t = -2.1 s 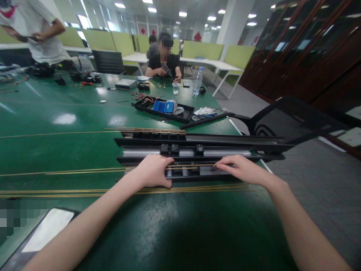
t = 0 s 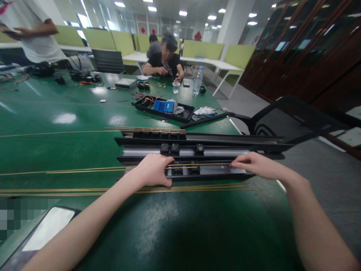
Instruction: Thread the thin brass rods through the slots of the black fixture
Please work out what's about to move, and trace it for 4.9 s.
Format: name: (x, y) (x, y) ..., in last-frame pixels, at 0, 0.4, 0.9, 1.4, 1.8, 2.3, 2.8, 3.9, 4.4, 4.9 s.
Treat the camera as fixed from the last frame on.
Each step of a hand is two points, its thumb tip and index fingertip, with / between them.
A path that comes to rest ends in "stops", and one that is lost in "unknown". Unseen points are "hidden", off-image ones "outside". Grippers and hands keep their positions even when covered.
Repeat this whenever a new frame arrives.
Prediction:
right hand: (232, 164)/(231, 170) (236, 165)/(234, 169) (240, 165)/(239, 169) (246, 164)/(244, 169) (250, 165)/(248, 169) (255, 165)/(252, 169) (256, 164)/(254, 168) unknown

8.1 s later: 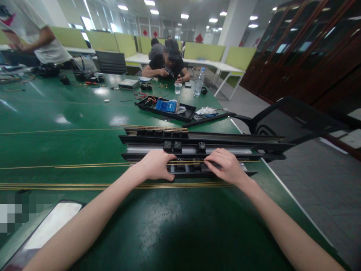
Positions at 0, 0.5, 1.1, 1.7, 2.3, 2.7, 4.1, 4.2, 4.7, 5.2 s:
right hand: (207, 162)/(205, 162) (210, 162)/(207, 163) (213, 162)/(213, 164) (217, 161)/(220, 164) (221, 162)/(226, 167) (225, 161)/(232, 168) (245, 160)/(248, 168) (247, 161)/(249, 168) (252, 161)/(254, 167) (259, 161)/(258, 165)

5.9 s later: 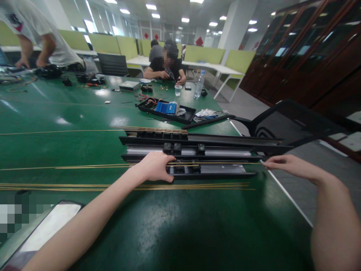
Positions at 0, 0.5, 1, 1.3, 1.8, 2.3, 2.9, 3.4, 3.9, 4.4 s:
right hand: (262, 163)/(262, 167) (266, 164)/(264, 167) (282, 159)/(280, 161) (282, 140)/(277, 139) (202, 164)/(196, 163) (202, 162)/(204, 165) (203, 163)/(206, 165) (204, 163)/(209, 165) (210, 162)/(213, 166) (219, 162)/(224, 169)

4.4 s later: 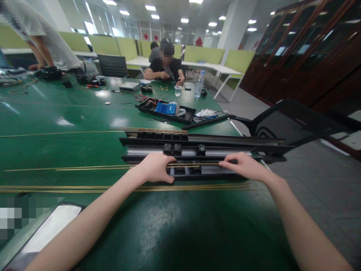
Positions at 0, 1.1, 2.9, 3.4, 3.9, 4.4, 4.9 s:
right hand: (220, 163)/(225, 170) (244, 163)/(246, 169) (271, 150)/(277, 152) (197, 160)/(197, 162) (194, 172)/(193, 161) (195, 171)/(194, 163) (198, 168)/(201, 163)

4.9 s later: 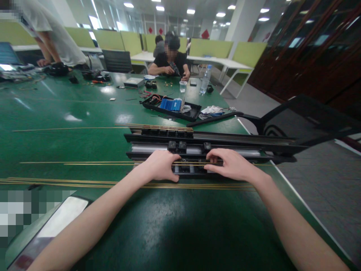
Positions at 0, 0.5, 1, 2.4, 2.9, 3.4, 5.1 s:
right hand: (205, 167)/(208, 162) (205, 161)/(212, 170) (206, 162)/(210, 170) (211, 163)/(216, 170) (214, 164)/(217, 170) (218, 164)/(220, 168) (225, 165)/(229, 170)

